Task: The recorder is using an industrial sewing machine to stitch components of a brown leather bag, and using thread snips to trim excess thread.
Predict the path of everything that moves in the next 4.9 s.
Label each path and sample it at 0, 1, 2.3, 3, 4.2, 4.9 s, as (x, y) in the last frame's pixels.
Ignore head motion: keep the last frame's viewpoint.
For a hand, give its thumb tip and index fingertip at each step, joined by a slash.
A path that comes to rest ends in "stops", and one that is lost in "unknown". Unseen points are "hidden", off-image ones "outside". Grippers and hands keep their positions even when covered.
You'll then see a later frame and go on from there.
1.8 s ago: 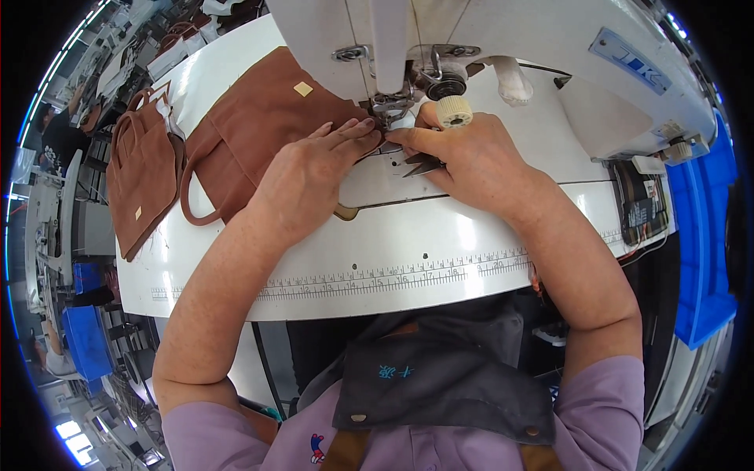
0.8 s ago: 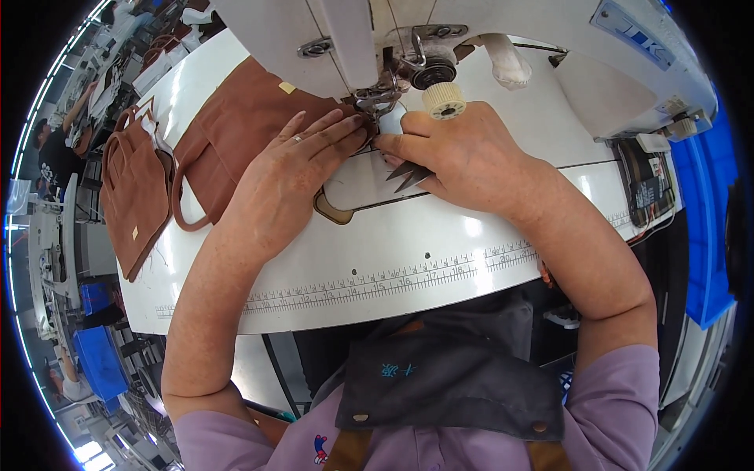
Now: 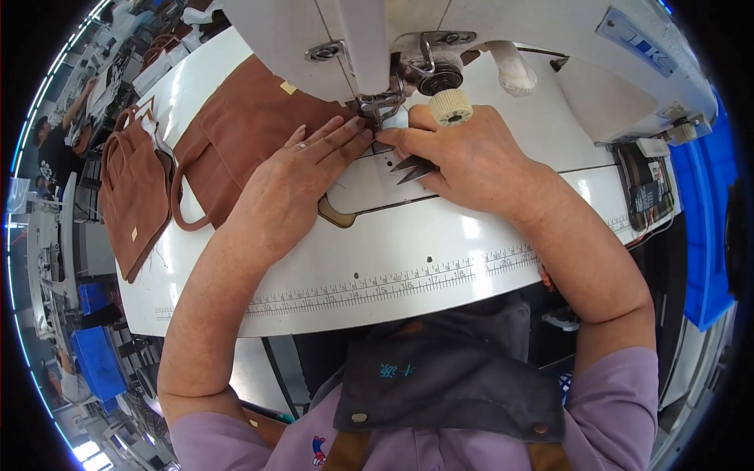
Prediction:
brown bag with handles and gold label: (252, 130) (288, 235) (319, 229) (312, 232) (299, 223) (294, 188)
black thread snips: (418, 167) (414, 156) (412, 178) (400, 190) (404, 193) (396, 145)
left hand: (309, 169)/(361, 128) (361, 192)/(364, 141) (401, 264)/(379, 213) (356, 219)/(345, 219) (372, 223)/(383, 173) (366, 173)/(369, 148)
right hand: (417, 172)/(392, 146) (411, 160)/(390, 134) (423, 175)/(420, 161) (409, 184)/(409, 176) (421, 196)/(433, 191) (420, 147)/(422, 143)

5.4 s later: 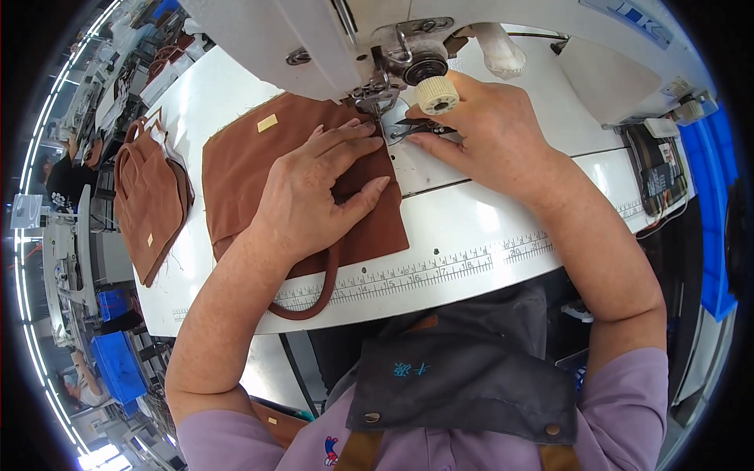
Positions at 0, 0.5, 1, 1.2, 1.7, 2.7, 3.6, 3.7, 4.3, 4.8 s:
brown bag with handles and gold label: (304, 186) (301, 171) (300, 169) (302, 168) (302, 167) (280, 136) (281, 137) (283, 137) (285, 139) (272, 126)
black thread snips: (424, 127) (434, 120) (425, 155) (416, 155) (426, 149) (475, 106) (487, 64) (485, 61) (481, 90) (502, 100)
left hand: (378, 179)/(374, 138) (371, 160)/(370, 124) (370, 164)/(370, 155) (368, 163)/(372, 155) (380, 216)/(381, 157) (375, 153)/(361, 110) (374, 155)/(363, 113) (374, 160)/(365, 117) (375, 155)/(364, 120) (383, 141)/(358, 95)
right hand: (421, 139)/(425, 117) (427, 128)/(431, 108) (416, 161)/(417, 148) (415, 162)/(424, 150) (416, 159)/(424, 145) (430, 120)/(435, 96) (446, 54)/(436, 54) (443, 54)/(434, 55) (426, 87)/(431, 79) (459, 83)/(451, 88)

